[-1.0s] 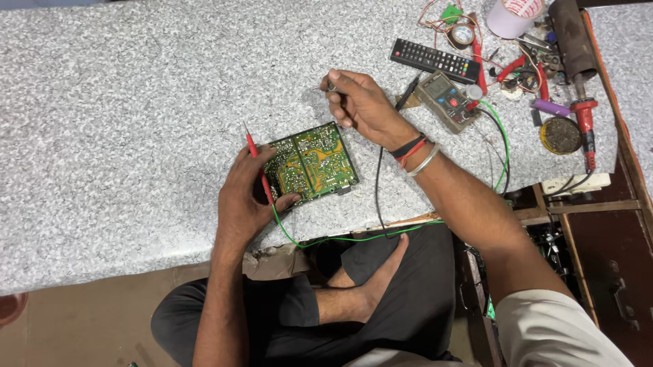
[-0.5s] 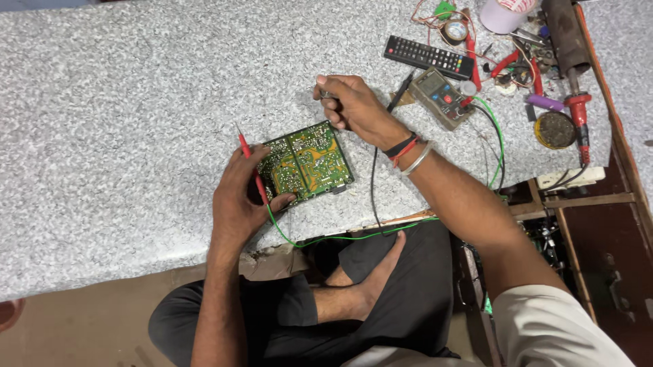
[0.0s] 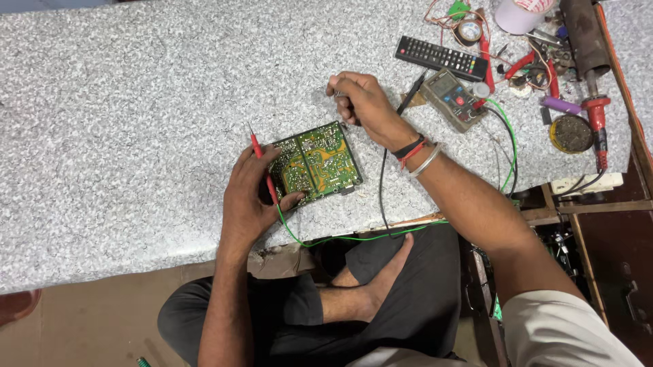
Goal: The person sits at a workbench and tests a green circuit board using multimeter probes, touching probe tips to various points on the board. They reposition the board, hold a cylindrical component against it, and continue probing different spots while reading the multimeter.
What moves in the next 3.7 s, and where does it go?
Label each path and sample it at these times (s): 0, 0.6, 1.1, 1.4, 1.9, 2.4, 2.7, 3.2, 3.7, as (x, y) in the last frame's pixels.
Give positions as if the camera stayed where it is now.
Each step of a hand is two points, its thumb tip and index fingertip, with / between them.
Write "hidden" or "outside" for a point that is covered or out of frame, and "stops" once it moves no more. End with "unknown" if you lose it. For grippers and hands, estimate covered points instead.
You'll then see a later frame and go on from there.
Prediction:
right hand: (333, 82)/(331, 98) (329, 88)/(326, 102) (329, 87)/(326, 102) (331, 84)/(325, 99) (330, 85)/(325, 100) (328, 87)/(322, 101) (328, 90)/(322, 104) (327, 79)/(324, 87) (341, 74)/(337, 80)

